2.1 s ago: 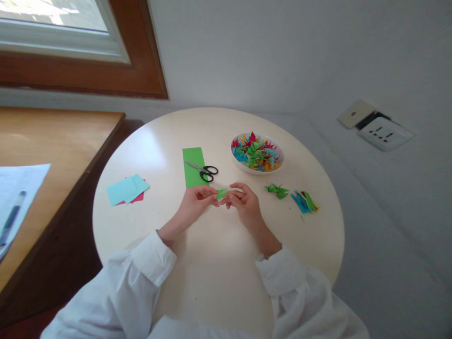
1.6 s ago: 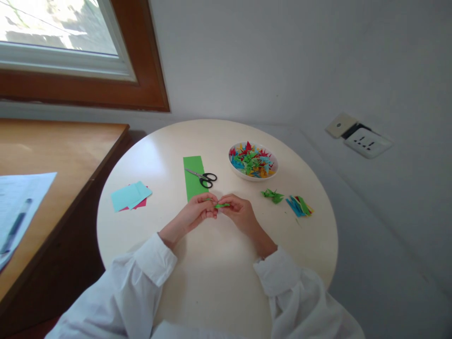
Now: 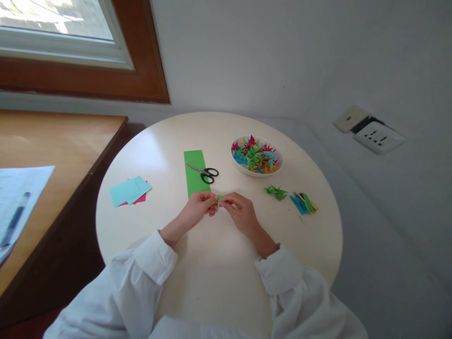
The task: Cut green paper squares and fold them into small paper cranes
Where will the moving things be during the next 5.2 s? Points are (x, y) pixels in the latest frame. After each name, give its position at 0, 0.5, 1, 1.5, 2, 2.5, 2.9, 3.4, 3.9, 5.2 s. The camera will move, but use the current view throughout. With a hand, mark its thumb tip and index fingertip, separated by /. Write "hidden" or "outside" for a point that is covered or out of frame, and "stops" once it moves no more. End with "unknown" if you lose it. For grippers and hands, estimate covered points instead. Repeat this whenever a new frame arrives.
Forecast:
left hand: (221, 197)/(218, 207) (224, 200)/(221, 208) (225, 201)/(221, 207) (225, 198)/(222, 204) (225, 198)/(220, 204) (223, 197)/(219, 204) (224, 196)/(218, 203) (225, 200)/(222, 205) (226, 199)/(222, 203) (218, 198)/(220, 197)
right hand: (221, 203)/(219, 204) (224, 202)/(222, 204) (223, 201)/(223, 202) (223, 200)/(222, 201) (221, 201)/(223, 203) (222, 200)/(227, 199) (224, 199)/(230, 196) (222, 201)/(222, 194) (224, 196)/(225, 195) (220, 203)/(217, 200)

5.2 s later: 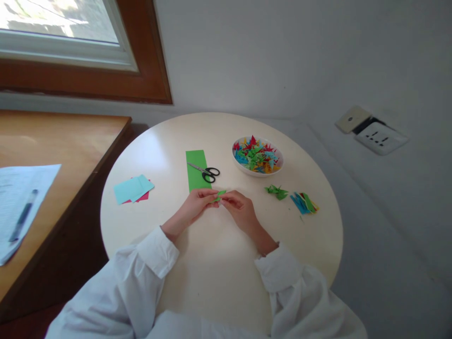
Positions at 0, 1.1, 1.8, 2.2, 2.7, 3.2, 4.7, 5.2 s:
small green folded paper crane: (220, 195) (220, 198) (221, 199) (221, 198) (224, 197) (226, 199) (227, 203) (220, 205)
left hand: (220, 197)/(222, 196) (221, 200)/(225, 199) (223, 199)/(226, 200) (225, 202)/(227, 201) (225, 201)/(225, 201) (226, 203)/(225, 202) (224, 200)/(220, 213) (224, 200)/(218, 211)
right hand: (221, 202)/(218, 199) (222, 201)/(219, 203) (224, 199)/(221, 201) (223, 200)/(221, 201) (223, 199)/(224, 196) (223, 200)/(231, 195) (219, 198)/(223, 211) (221, 197)/(221, 209)

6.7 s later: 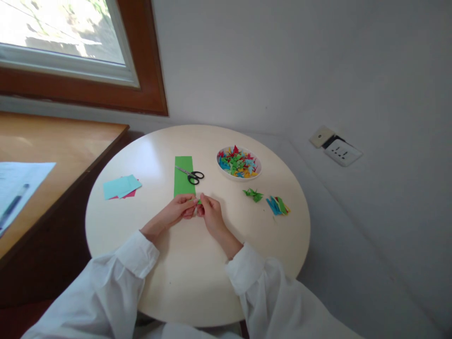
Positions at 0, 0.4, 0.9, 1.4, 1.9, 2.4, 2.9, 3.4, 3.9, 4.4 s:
small green folded paper crane: (199, 202) (199, 202) (202, 201) (199, 201) (197, 198) stops
left hand: (200, 200)/(195, 209) (202, 200)/(196, 208) (202, 198)/(199, 201) (204, 204)/(205, 199) (200, 201)/(199, 197) (200, 202)/(200, 197) (199, 199)/(194, 190) (199, 199)/(198, 199) stops
right hand: (200, 194)/(200, 207) (200, 195)/(204, 210) (204, 195)/(207, 210) (204, 193)/(206, 208) (207, 197)/(208, 191) (202, 202)/(196, 196) stops

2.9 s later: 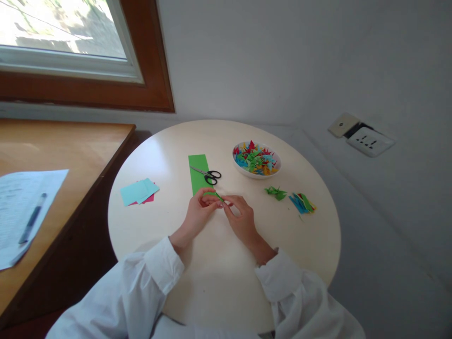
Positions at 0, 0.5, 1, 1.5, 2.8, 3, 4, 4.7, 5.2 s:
left hand: (223, 203)/(216, 193) (222, 202)/(220, 202) (224, 204)/(218, 204) stops

